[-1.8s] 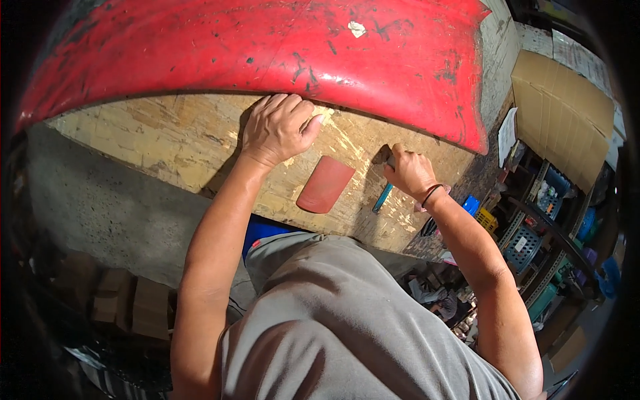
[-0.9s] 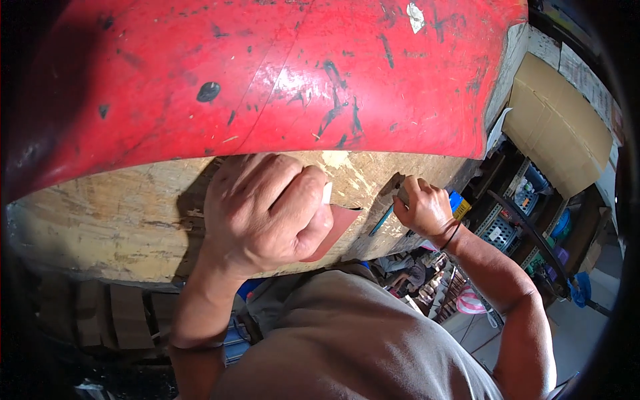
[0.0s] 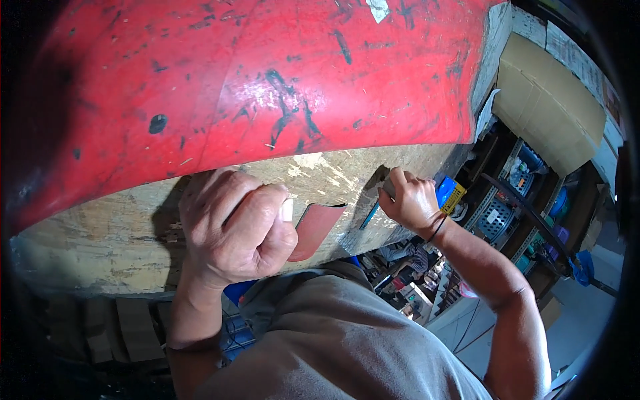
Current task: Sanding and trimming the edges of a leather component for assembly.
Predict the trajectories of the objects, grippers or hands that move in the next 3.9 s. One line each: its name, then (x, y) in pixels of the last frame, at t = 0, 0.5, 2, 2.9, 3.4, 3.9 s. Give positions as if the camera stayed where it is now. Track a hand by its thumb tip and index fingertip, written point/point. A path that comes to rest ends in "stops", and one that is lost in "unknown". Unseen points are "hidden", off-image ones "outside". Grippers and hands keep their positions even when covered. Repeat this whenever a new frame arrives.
small gray sanding block: (388, 187) (388, 188) (399, 182) (387, 199) (380, 199) (377, 191)
left hand: (273, 209)/(277, 198) (272, 214)/(276, 201) (277, 219)/(275, 212) (355, 182)/(352, 179) (362, 168)/(364, 163) (402, 188)/(397, 174)
right hand: (384, 189)/(395, 180) (383, 190)/(397, 182) (382, 180)/(392, 188) (381, 202)/(383, 194) (374, 201)/(386, 190) (367, 195)/(389, 180)

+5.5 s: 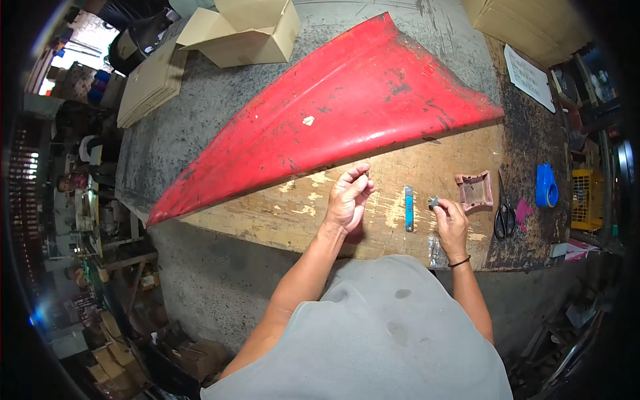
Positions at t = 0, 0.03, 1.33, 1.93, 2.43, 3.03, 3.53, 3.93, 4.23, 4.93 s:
small gray sanding block: (434, 203) (433, 204) (432, 204) (437, 205) (437, 202) (400, 195) (405, 211) (450, 232) (463, 231) (461, 232)
tiny dark metal piece: hidden hidden hidden hidden hidden (382, 191) (395, 206) (424, 215) (442, 213) (477, 209)
left hand: (360, 177)/(362, 166) (362, 177)/(364, 166) (373, 181)/(366, 173) (372, 184)/(364, 177) (374, 186)/(370, 178) (369, 189)/(377, 185) (387, 208)/(389, 200) (418, 220)/(418, 213) (438, 218)/(437, 214) (467, 211)/(464, 212)
right hand: (438, 209)/(440, 203) (438, 209)/(440, 203) (436, 203)/(437, 196) (439, 212)/(444, 194) (435, 210)/(440, 193) (399, 207)/(403, 183) (410, 213)/(410, 206) (446, 240)/(452, 227) (461, 234)/(468, 222) (474, 219)/(477, 209)

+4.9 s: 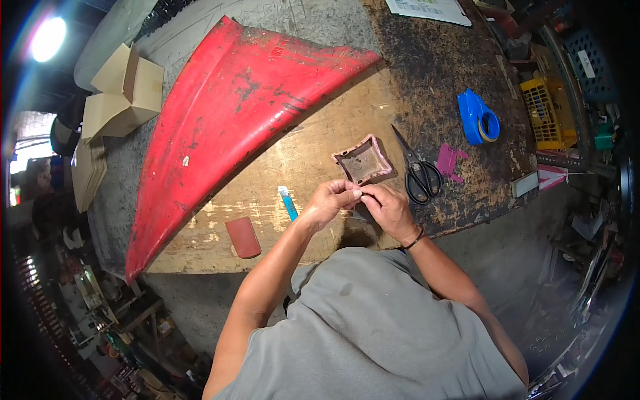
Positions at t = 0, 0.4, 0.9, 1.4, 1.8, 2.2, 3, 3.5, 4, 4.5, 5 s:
pink square tray-shaped component: (364, 162) (365, 169) (355, 172) (357, 170) stops
tiny dark metal piece: (359, 189) (351, 187) (342, 186) (342, 184) (342, 184) hidden hidden hidden (353, 184) hidden hidden
left hand: (357, 190)/(357, 191) (339, 173)/(336, 169) (336, 201)/(330, 196) (339, 199)/(331, 193) (339, 199)/(333, 192) (339, 199)/(334, 188) (341, 199)/(337, 190) (343, 200)/(338, 191) (348, 199)/(341, 197) stops
right hand: (365, 198)/(364, 187) (380, 171)/(379, 168) (348, 185)/(345, 180) (345, 186)/(345, 180) (345, 184)/(346, 180) (346, 185)/(348, 184) (350, 182)/(351, 183) stops

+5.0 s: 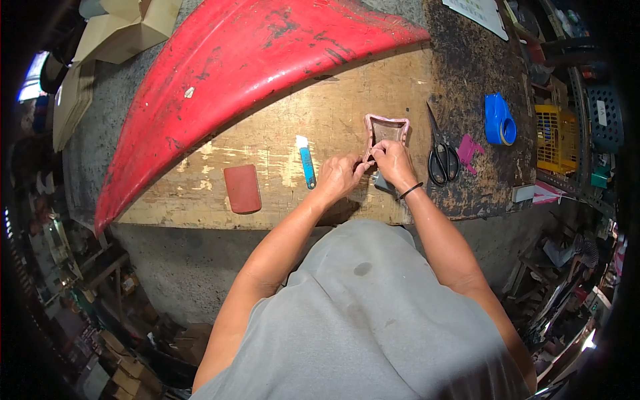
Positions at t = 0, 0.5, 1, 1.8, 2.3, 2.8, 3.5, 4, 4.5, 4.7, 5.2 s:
left hand: (366, 164)/(359, 161) (365, 164)/(357, 161) (366, 163)/(356, 161) (363, 159)/(358, 152) (369, 159)/(370, 149) (354, 151)/(358, 155) (357, 157)/(361, 163) (364, 166)/(363, 167) (356, 164)/(353, 157) (371, 166)/(372, 153) (358, 170)/(359, 165)
right hand: (376, 149)/(374, 152) (375, 147)/(373, 150) (375, 147)/(374, 151) (381, 152)/(378, 156) (377, 155)/(372, 157) (382, 155)/(377, 154) (381, 163)/(378, 158) (387, 165)/(385, 159) (389, 154)/(387, 150) (379, 157)/(375, 154) (386, 169)/(381, 162)

